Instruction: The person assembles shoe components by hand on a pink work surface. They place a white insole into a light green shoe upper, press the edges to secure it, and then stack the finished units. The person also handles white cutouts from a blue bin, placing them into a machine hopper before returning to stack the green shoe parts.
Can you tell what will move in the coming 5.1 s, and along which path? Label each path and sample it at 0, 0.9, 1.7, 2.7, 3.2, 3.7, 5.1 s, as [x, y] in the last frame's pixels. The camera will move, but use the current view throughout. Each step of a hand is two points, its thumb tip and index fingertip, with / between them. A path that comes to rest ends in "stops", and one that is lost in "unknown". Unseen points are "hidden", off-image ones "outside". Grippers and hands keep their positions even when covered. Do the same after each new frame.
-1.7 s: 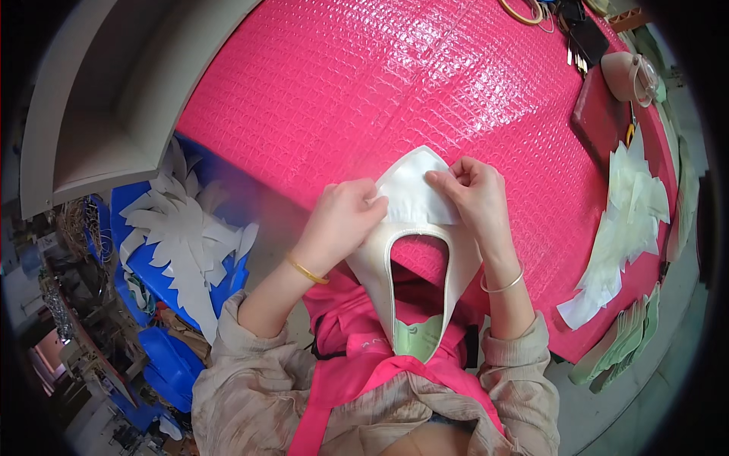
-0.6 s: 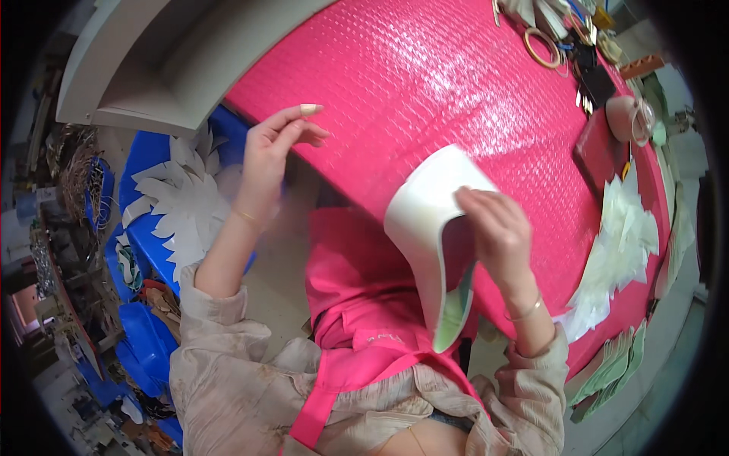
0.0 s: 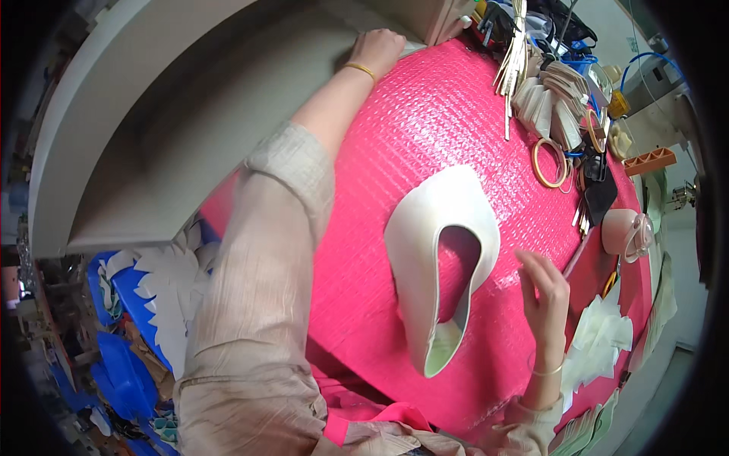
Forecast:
shoe upper, white and light green with teal lining: [433, 245] [433, 245] [530, 279] [607, 286] [588, 285] [583, 269] [488, 315]
white reinforcement cutout: hidden [438, 52] [593, 387] [568, 416] [581, 402] [590, 374] hidden
left hand: [396, 47]/[398, 45] [442, 2]/[449, 1] [546, 401]/[525, 381] [630, 420]/[619, 396] [627, 427]/[622, 403] [547, 375]/[563, 371] [458, 417]/[478, 364]
right hand: [524, 271]/[523, 251] [503, 89]/[421, 101] [587, 406]/[599, 370] [539, 420]/[586, 378] [546, 387]/[572, 372] [610, 386]/[614, 373] [510, 355]/[504, 335]

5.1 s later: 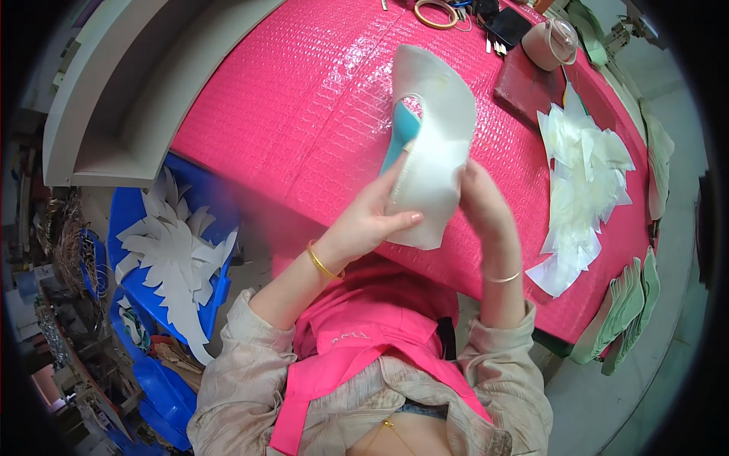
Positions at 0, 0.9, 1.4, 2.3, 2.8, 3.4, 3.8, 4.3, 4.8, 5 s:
shoe upper, white and light green with teal lining: [433, 142] [448, 150] [460, 148] [447, 149] [435, 145] [429, 134] [426, 125] [437, 123] [443, 120] [441, 129]
left hand: [424, 219]/[417, 157] [404, 194]/[413, 183] [247, 187]/[227, 173] [378, 188]/[389, 182] [204, 207]/[204, 181] [402, 157]/[410, 152] [381, 61]/[416, 94] [390, 44]/[422, 84] [442, 192]/[446, 177] [465, 210]/[466, 195]
right hand: [455, 145]/[447, 141] [491, 107]/[467, 116] [512, 111]/[486, 114] [500, 94]/[476, 101] [493, 96]/[464, 97] [487, 45]/[453, 57] [419, 179]/[422, 157] [441, 171]/[425, 161] [511, 140]/[480, 146] [513, 129]/[472, 158]

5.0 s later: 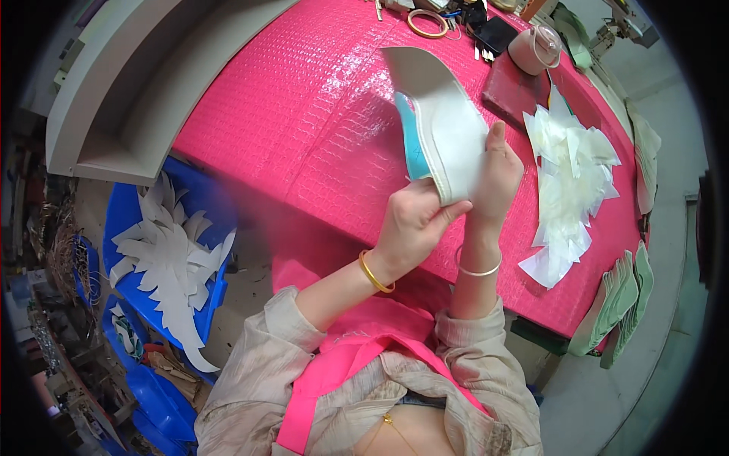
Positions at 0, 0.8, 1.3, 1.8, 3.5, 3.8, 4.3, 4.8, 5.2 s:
shoe upper, white and light green with teal lining: [440, 125] [418, 106] [386, 105] [368, 76] [432, 113] [430, 162] [434, 162] [426, 129] [406, 154]
left hand: [463, 199]/[462, 185] [385, 128]/[384, 116] [331, 83]/[308, 75] [256, 61]/[308, 16] [393, 152]/[426, 139] [391, 199]/[405, 199] [429, 207]/[433, 192] [438, 160]/[437, 158] [398, 198]/[403, 187]
right hand: [504, 125]/[468, 152] [406, 133]/[407, 119] [429, 89]/[456, 63] [461, 110]/[458, 109] [434, 40]/[449, 56] [475, 148]/[492, 140] [457, 211]/[448, 175] [488, 167]/[486, 159] [443, 188]/[438, 180]

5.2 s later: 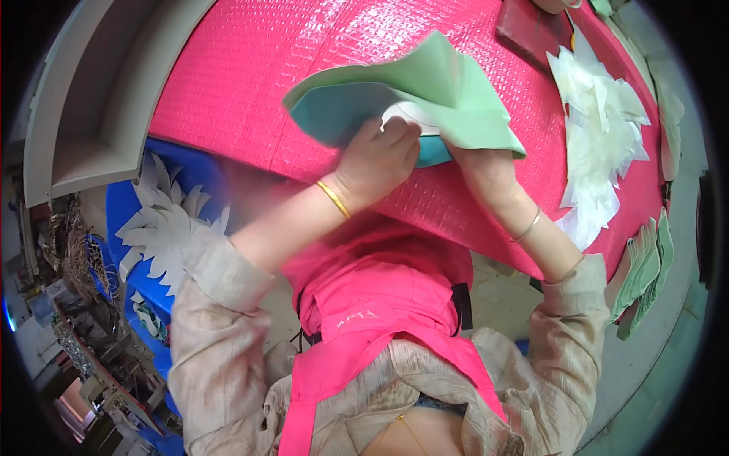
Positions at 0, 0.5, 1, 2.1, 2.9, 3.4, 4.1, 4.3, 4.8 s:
shoe upper, white and light green with teal lining: [410, 100] [383, 86] [386, 86] [389, 94] [399, 89] [476, 81] [468, 84] [488, 87] [527, 89]
left hand: [405, 154]/[410, 140] [415, 125]/[402, 116] [412, 122]/[393, 115] [434, 158]/[441, 132] [465, 152]/[470, 127] [481, 135]/[478, 129] [474, 143]/[479, 121] [482, 145]/[489, 124] [458, 144]/[452, 142]
right hand: [458, 139]/[452, 129] [439, 124]/[451, 105] [436, 124]/[448, 105] [455, 113]/[445, 99] [483, 106]/[481, 99] [501, 92]/[496, 70] [492, 107]/[488, 91] [500, 106]/[494, 91] [529, 130]/[516, 117]

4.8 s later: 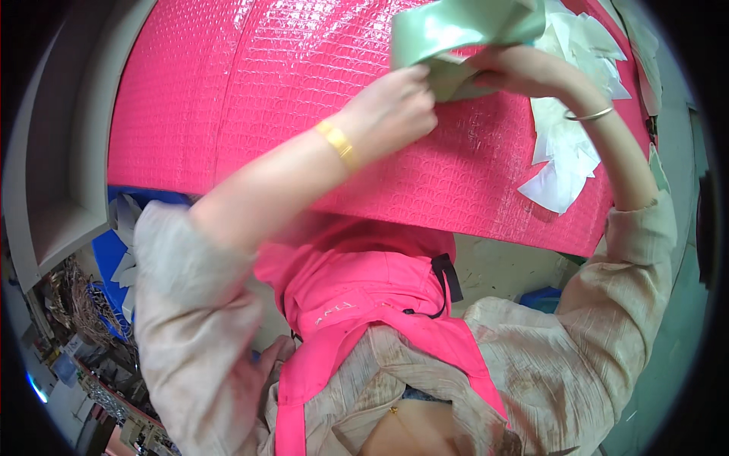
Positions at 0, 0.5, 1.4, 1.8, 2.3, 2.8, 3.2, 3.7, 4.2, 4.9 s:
shoe upper, white and light green with teal lining: [465, 40] [384, 66] [407, 73] [369, 75] [368, 77] [364, 79] [362, 70] [368, 71] [378, 69] [382, 70]
left hand: [398, 118]/[391, 118] [349, 159]/[346, 157] [365, 162]/[375, 140] [341, 174]/[346, 146] [359, 163]/[357, 133] [371, 163]/[368, 128] [388, 155]/[379, 119] [408, 144]/[399, 110] [424, 134]/[412, 97] [332, 157]/[327, 128]
right hand: [478, 85]/[461, 73] [386, 117]/[381, 104] [403, 116]/[397, 100] [384, 124]/[363, 95] [374, 106]/[363, 97] [379, 105]/[368, 91] [388, 98]/[371, 80] [399, 82]/[381, 66] [401, 61]/[376, 45] [381, 152]/[358, 106]

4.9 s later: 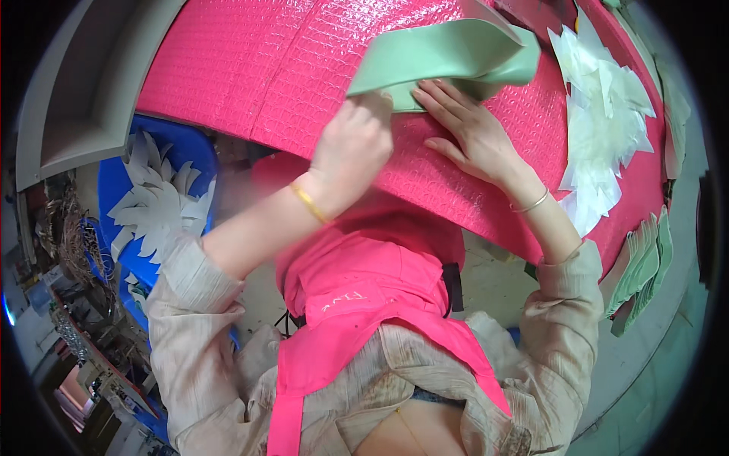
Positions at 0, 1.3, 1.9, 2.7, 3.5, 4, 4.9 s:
shoe upper, white and light green with teal lining: [447, 63] [470, 111] [478, 100] [443, 91] [415, 80] [422, 97] [413, 147]
left hand: [380, 129]/[383, 100] [438, 181]/[460, 143] [474, 199]/[491, 160] [431, 195]/[442, 170] outside/[366, 7] [411, 1]/outside [358, 131]/[362, 115]
right hand: [425, 138]/[416, 89] [513, 213]/[513, 196] [513, 205]/[513, 182] [502, 85]/[503, 53] [473, 97]/[470, 86] [447, 103]/[435, 87] [447, 103]/[440, 93]

